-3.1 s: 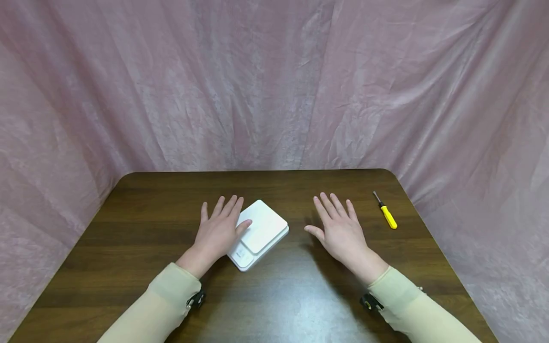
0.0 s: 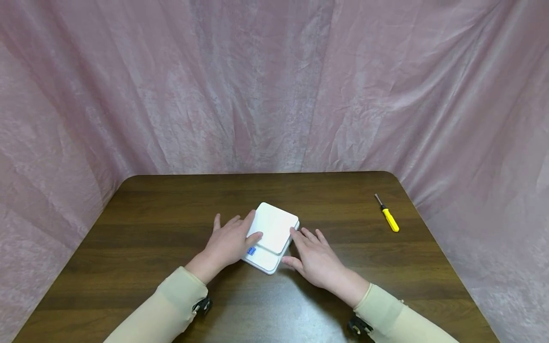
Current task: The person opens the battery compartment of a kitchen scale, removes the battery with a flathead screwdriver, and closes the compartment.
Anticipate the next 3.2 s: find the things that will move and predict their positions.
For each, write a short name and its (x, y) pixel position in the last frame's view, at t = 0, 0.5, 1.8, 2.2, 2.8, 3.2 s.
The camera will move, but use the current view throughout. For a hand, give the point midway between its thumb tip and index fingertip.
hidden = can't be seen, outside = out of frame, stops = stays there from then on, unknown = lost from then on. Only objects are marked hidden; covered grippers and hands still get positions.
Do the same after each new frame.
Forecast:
white digital kitchen scale: (270, 237) (277, 235) (287, 232) (287, 232) (287, 231) (289, 222)
left hand: (256, 222) (262, 224) (270, 217) (271, 210) (274, 206) (276, 197)
right hand: (285, 243) (291, 236) (301, 215) (300, 211) (301, 207) (304, 198)

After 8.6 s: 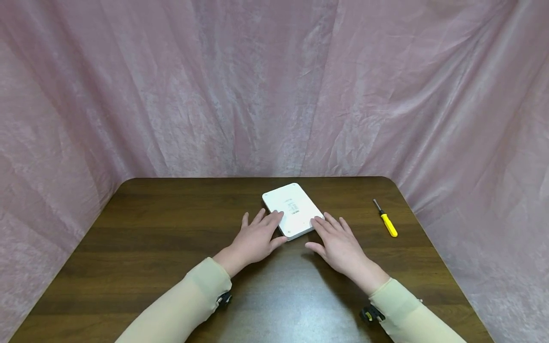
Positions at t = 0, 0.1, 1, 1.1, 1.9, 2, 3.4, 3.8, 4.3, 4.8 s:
white digital kitchen scale: (293, 210) (293, 211) (299, 217) (300, 218) (300, 219) stops
small white battery cover: (282, 210) (283, 211) (294, 223) (295, 224) (297, 226) (297, 226) (300, 230) stops
left hand: (283, 225) (284, 226) (298, 245) (300, 247) (278, 235) (278, 235) (279, 234) stops
right hand: (307, 232) (308, 232) (317, 223) (318, 222) (315, 226) (315, 226) (315, 224) (307, 225) (299, 228) (299, 230)

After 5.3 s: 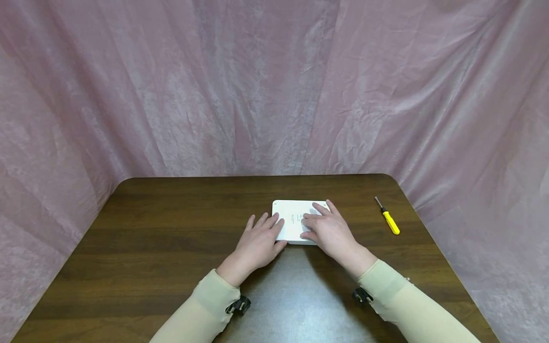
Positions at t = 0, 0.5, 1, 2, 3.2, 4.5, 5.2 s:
small white battery cover: (301, 230) (302, 229) (302, 228) (301, 227) (301, 221) (334, 212) (354, 211)
right hand: (300, 232) (302, 233) (300, 230) (300, 232) (301, 226) (335, 213) (354, 212)

